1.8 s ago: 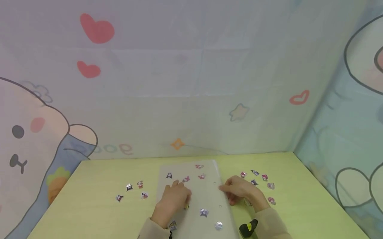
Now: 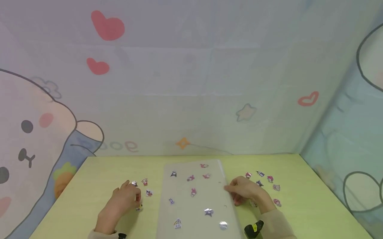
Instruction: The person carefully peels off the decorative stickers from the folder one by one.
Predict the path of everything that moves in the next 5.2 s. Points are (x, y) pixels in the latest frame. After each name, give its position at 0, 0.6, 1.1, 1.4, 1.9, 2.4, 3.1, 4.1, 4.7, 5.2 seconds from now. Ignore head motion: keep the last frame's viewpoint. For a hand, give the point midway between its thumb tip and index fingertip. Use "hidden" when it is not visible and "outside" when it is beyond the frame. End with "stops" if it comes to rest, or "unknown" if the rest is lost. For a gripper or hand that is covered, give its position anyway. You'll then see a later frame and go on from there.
left hand: (147, 198) (148, 199) (161, 197) (180, 205) (184, 216) stops

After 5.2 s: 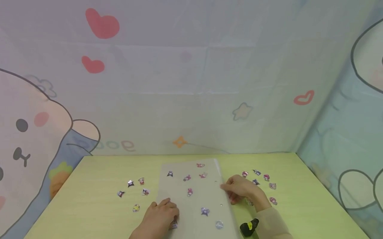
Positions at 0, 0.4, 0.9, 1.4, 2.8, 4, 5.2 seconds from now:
white and lavender sticker: (174, 224) (174, 224) (174, 224) (174, 224) (127, 204) (111, 209) hidden
left hand: (182, 217) (180, 216) (180, 216) (180, 213) (137, 197) (122, 200) (149, 185)

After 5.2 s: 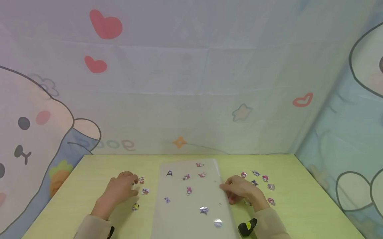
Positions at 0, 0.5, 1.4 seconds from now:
left hand: (148, 184) (193, 171) (208, 170)

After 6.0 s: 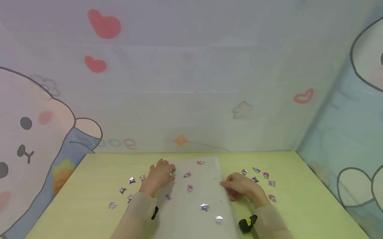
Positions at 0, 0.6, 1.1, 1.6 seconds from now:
left hand: (182, 170) (192, 171) stops

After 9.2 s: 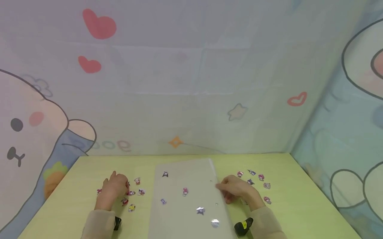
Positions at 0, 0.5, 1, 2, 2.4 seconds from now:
left hand: (136, 186) (137, 179) (151, 176) (173, 172) (173, 171)

